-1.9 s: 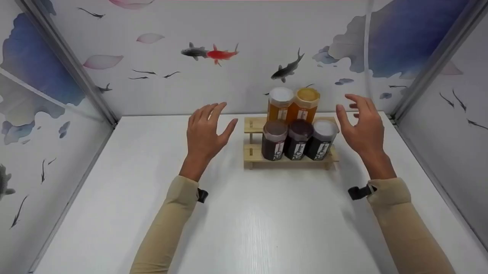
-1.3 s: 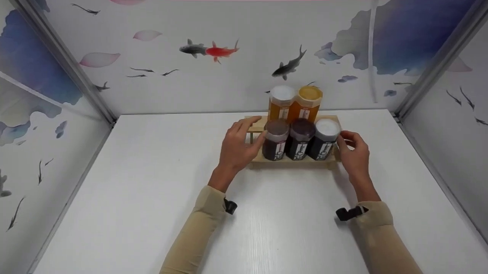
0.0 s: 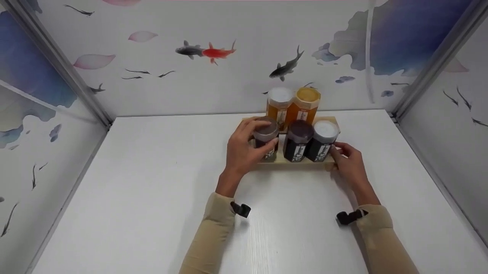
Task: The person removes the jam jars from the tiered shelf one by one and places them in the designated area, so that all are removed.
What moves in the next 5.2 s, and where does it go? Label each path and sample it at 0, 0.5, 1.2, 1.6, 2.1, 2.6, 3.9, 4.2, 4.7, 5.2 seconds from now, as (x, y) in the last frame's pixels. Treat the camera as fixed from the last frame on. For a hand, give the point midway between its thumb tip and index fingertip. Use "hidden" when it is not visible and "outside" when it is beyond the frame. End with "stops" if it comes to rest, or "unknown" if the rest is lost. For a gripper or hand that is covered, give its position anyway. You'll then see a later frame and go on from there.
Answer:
dark jam jar with brown lid: (266, 139) (230, 121) (229, 138) stops
dark jam jar with purple lid: (297, 142) (297, 142) (297, 142) (297, 142) (297, 142) (297, 142) (298, 140) (298, 140) (293, 146) (272, 135)
left hand: (276, 132) (237, 114) (236, 130) (236, 129) (236, 130) (236, 129) (303, 135) (303, 136) (299, 138) (276, 124)

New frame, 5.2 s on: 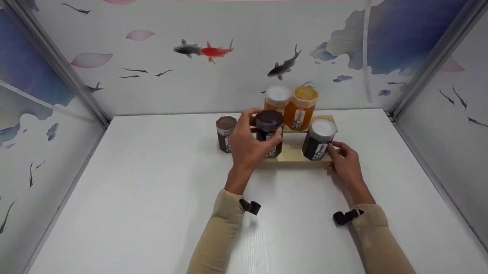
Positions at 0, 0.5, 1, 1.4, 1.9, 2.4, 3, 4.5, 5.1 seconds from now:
dark jam jar with purple lid: (269, 133) (232, 122) (201, 118) (203, 130) (207, 135) stops
left hand: (274, 122) (237, 115) (203, 113) (205, 125) (211, 131) (212, 131) (218, 119) (320, 140) (319, 142)

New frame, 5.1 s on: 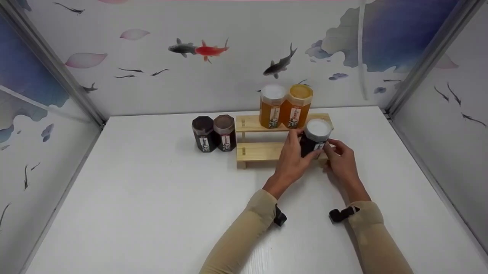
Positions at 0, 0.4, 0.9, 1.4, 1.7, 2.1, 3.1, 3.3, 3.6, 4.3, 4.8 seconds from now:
dark jam jar with white lid: (315, 139) (309, 144) (288, 148) (256, 133) (230, 120) (193, 108) (182, 136) stops
left hand: (315, 140) (312, 143) (294, 145) (260, 130) (232, 118) (193, 108) (187, 132) (188, 131) (187, 132) (187, 127) (201, 110)

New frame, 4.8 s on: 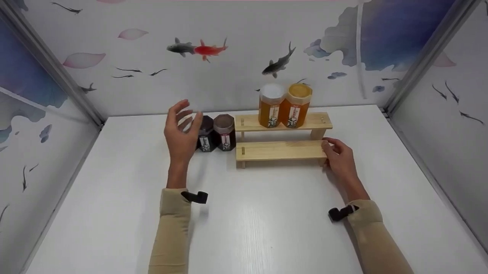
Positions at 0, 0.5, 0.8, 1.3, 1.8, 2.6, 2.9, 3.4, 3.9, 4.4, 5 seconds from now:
amber jam jar with white lid: (271, 105) (271, 105) (271, 105) (269, 108) (255, 118) (228, 133) (226, 141) (224, 149) stops
left hand: (200, 109) (265, 107) (276, 104) (272, 107) (258, 117) (232, 133) (229, 141) (228, 149) (229, 150) (229, 149) (245, 129)

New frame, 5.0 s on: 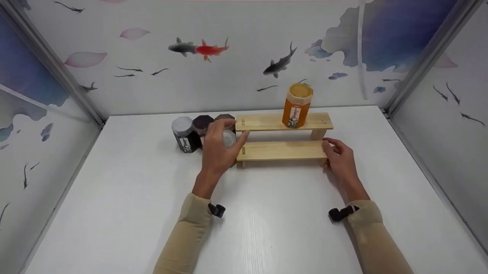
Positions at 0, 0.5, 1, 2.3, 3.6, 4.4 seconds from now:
orange jam jar with yellow lid: (297, 105) (297, 105) (296, 106) (270, 119) (193, 126) (200, 146)
left hand: (246, 129) (286, 128) (298, 111) (273, 122) (198, 126) (206, 144)

